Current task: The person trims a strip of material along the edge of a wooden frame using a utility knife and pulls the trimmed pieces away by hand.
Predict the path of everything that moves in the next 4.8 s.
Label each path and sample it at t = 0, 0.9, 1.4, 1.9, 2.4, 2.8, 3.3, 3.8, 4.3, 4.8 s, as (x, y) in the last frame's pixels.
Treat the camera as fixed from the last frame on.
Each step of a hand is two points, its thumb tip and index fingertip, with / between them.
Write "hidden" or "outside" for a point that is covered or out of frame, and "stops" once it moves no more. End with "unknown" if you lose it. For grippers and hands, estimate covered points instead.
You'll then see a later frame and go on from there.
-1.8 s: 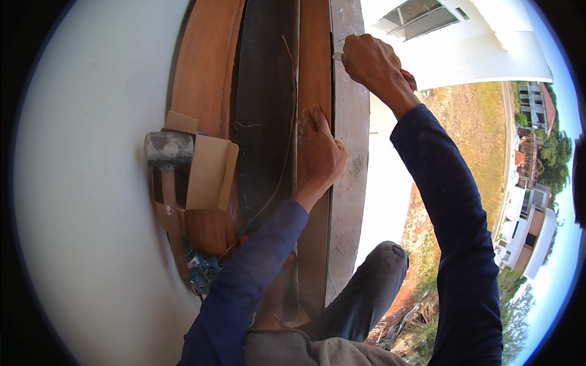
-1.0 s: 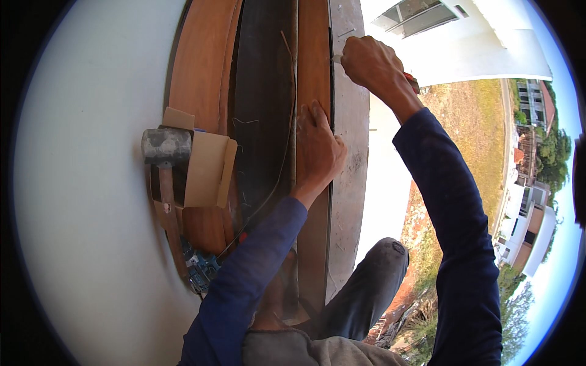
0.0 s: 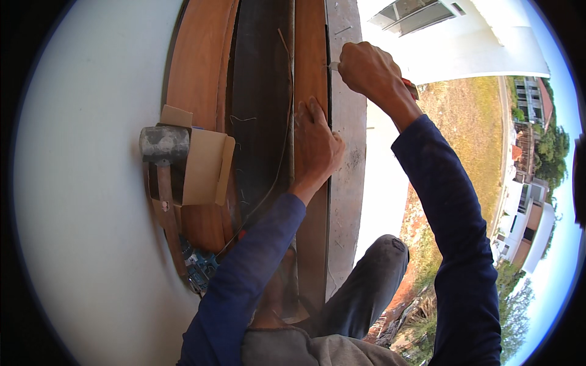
red utility knife: (375, 78) (394, 109) (377, 81) (378, 78) (384, 83) (386, 134) (360, 195) (351, 174) (358, 157) (372, 37)
long brown wood-grain plank: (311, 151) (304, 136) (314, 143) (313, 144) (312, 144) (307, 153) (296, 178) (321, 185) (337, 173) (332, 151)
left hand: (326, 130)/(308, 100) (318, 108)/(301, 77) (328, 111)/(311, 82) (327, 111)/(313, 83) (328, 113)/(311, 83) (328, 117)/(311, 110) (310, 155)/(298, 154) (326, 254)/(313, 229) (327, 263)/(329, 234) (341, 268)/(339, 252)
right hand: (345, 64)/(353, 67) (364, 85)/(365, 92) (343, 65)/(355, 72) (349, 64)/(353, 64) (348, 74)/(361, 77) (383, 122)/(377, 126) (368, 187)/(364, 171) (361, 167)/(355, 157) (355, 166)/(355, 142) (366, 44)/(362, 42)

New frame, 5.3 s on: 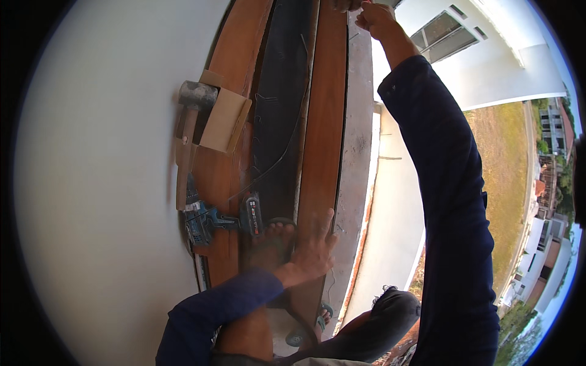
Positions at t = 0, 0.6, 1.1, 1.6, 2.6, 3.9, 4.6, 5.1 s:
long brown wood-grain plank: (325, 133) (322, 171) (312, 193) (320, 163) (321, 149) (315, 154) (319, 155) (311, 155)
left hand: (332, 257)/(334, 234) (324, 250)/(326, 214) (317, 232)/(309, 199) (311, 242)/(310, 204) (282, 273)/(275, 249) (273, 285)/(264, 266) stops
right hand: (362, 5)/(361, 6) (358, 132)/(355, 124) (318, 222)/(303, 227) (312, 226)/(311, 227) (321, 214)/(314, 212) (323, 221)/(324, 218) (325, 223)/(324, 219) (321, 218)/(315, 218)

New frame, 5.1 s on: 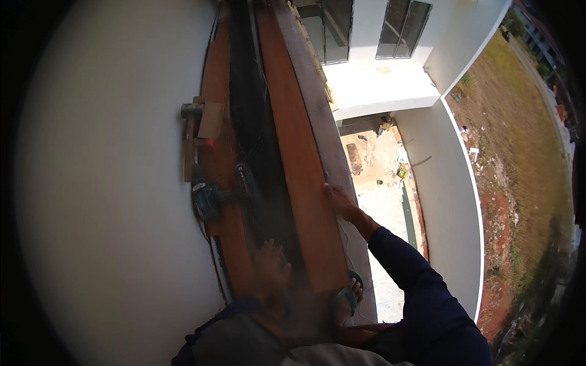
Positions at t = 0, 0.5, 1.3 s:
long brown wood-grain plank: (295, 133) (300, 145) (301, 142)

